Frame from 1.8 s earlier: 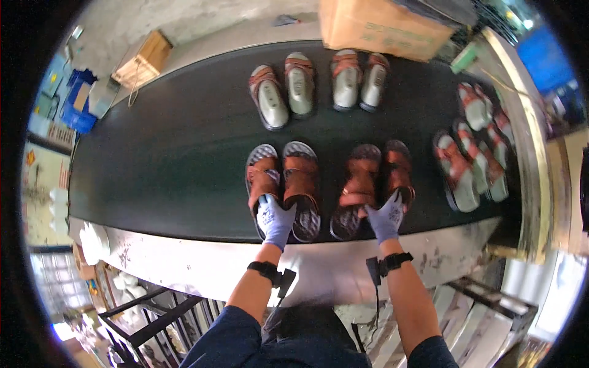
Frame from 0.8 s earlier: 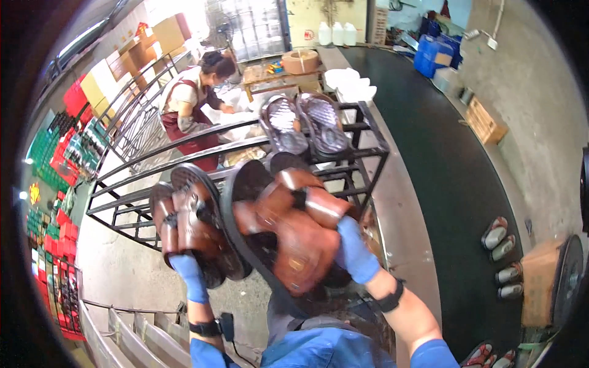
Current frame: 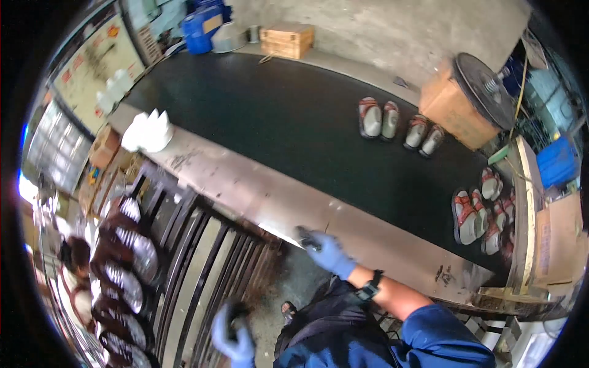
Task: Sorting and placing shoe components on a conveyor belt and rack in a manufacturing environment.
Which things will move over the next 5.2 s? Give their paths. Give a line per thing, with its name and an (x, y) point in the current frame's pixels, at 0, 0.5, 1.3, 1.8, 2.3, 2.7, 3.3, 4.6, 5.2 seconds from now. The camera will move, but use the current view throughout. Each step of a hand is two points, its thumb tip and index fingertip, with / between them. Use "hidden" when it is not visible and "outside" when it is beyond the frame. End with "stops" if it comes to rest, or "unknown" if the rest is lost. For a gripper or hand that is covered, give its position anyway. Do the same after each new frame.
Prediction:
pair of brown cross-strap sandals: (379, 114) (379, 114) (369, 127) (365, 185) (342, 161) stops
grey-green shoe last: (371, 121) (371, 121) (370, 122) (356, 207) (357, 241) (426, 365) hidden hidden hidden
grey-green shoe last: (389, 124) (389, 124) (386, 135) (379, 212) (384, 268) outside hidden hidden hidden
left hand: (238, 317)/(229, 302) (374, 148)/(364, 130) (376, 126)/(366, 107) (363, 229)/(346, 201) (343, 261)/(345, 241) outside/(430, 356) unknown
right hand: (307, 248)/(302, 233) (389, 131)/(401, 123) (383, 137)/(393, 122) (371, 220)/(389, 204) (382, 289)/(386, 279) outside unknown

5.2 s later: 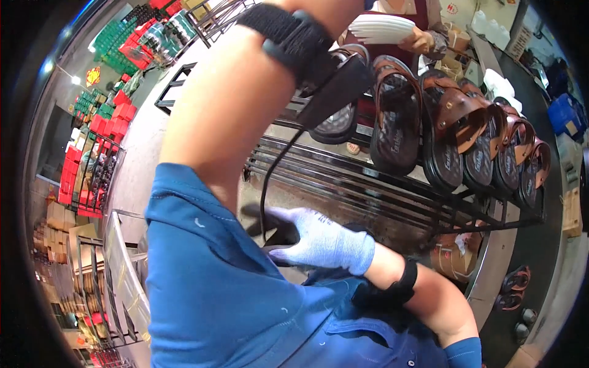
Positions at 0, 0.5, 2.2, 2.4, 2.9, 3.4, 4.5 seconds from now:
left hand: outside (501, 31)/(498, 10) unknown
right hand: (269, 246)/(258, 212) (287, 208)/(276, 171) (330, 214)/(341, 201) (306, 209)/(309, 188) (334, 203)/(341, 183) (364, 280)/(384, 279) (374, 326)/(385, 321)

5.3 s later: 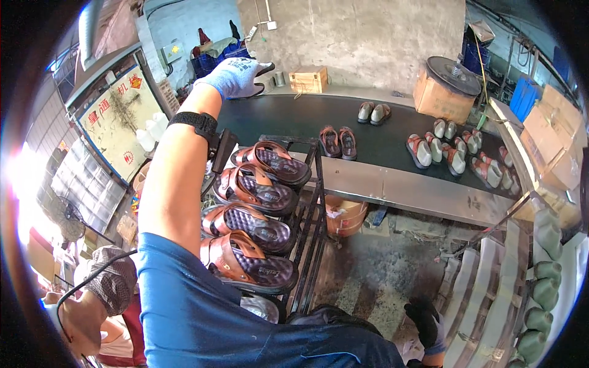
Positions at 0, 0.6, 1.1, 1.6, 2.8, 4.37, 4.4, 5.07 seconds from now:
left hand: (260, 85)/(268, 65) (264, 86)/(273, 66) (259, 89)/(268, 69) (256, 93)/(266, 73) (252, 96)/(262, 79) (249, 97)/(259, 78) stops
right hand: (428, 309)/(420, 298) (428, 313)/(423, 300) (425, 312)/(419, 300) (422, 311)/(416, 300) (419, 312)/(413, 299) (414, 312)/(408, 300) stops

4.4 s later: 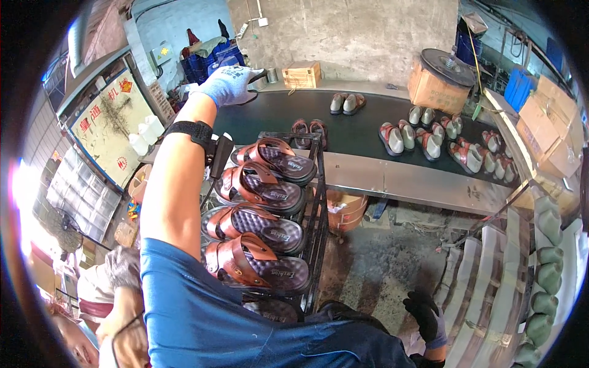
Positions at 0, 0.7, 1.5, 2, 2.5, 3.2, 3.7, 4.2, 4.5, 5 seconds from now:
left hand: (252, 92)/(262, 72) (251, 94)/(261, 75) (253, 98)/(263, 76) (255, 99)/(265, 78) (255, 101)/(264, 80) (256, 102)/(265, 80) (256, 102)/(263, 81) (243, 107)/(251, 84) (239, 107)/(247, 86) (248, 104)/(258, 83)

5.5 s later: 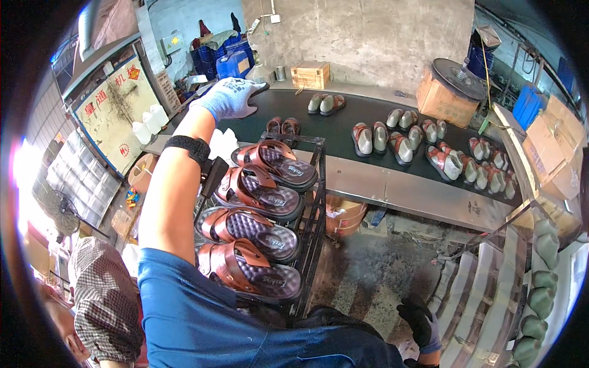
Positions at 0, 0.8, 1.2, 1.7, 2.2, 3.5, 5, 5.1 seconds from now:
pair of brown cross-strap sandals: (283, 128) (283, 128) (283, 128) (283, 128) (283, 128) (295, 176) outside outside
left hand: (253, 107)/(261, 86) (269, 102)/(277, 86) (415, 156)/(410, 139) (333, 192)/(330, 186) (281, 191)/(278, 192) (294, 187)/(285, 184) outside outside
right hand: (420, 310)/(414, 297) (422, 308)/(415, 295) (426, 295)/(420, 286) (423, 224)/(416, 219) (382, 160)/(375, 162) (338, 177)/(334, 178) (321, 171)/(318, 173) (320, 176)/(317, 179)

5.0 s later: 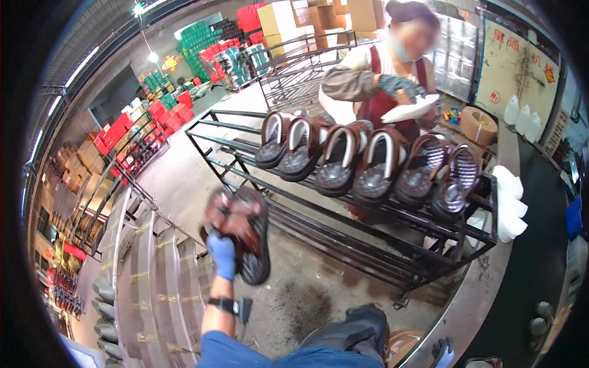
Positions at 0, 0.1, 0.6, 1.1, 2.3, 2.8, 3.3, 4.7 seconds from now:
pair of brown cross-strap sandals: (237, 232) (216, 185) hidden hidden hidden hidden hidden hidden
brown sandal on a shoe last: (545, 311) (545, 311) (545, 311) (545, 311) (545, 311) (545, 311) (545, 311) (532, 306)
brown sandal on a shoe last: (539, 328) (539, 328) (539, 328) (539, 328) (539, 328) (539, 328) (539, 328) (511, 332)
left hand: (225, 231)/(223, 223) (208, 188)/(203, 175) (358, 127)/(365, 121) (455, 313)/(469, 298) (534, 306)/(539, 295) (572, 127)/(569, 107) (572, 226)/(582, 217) (512, 312)/(524, 298)
right hand: (448, 342)/(449, 337) (441, 339)/(441, 335) (435, 337)/(436, 338) outside unknown

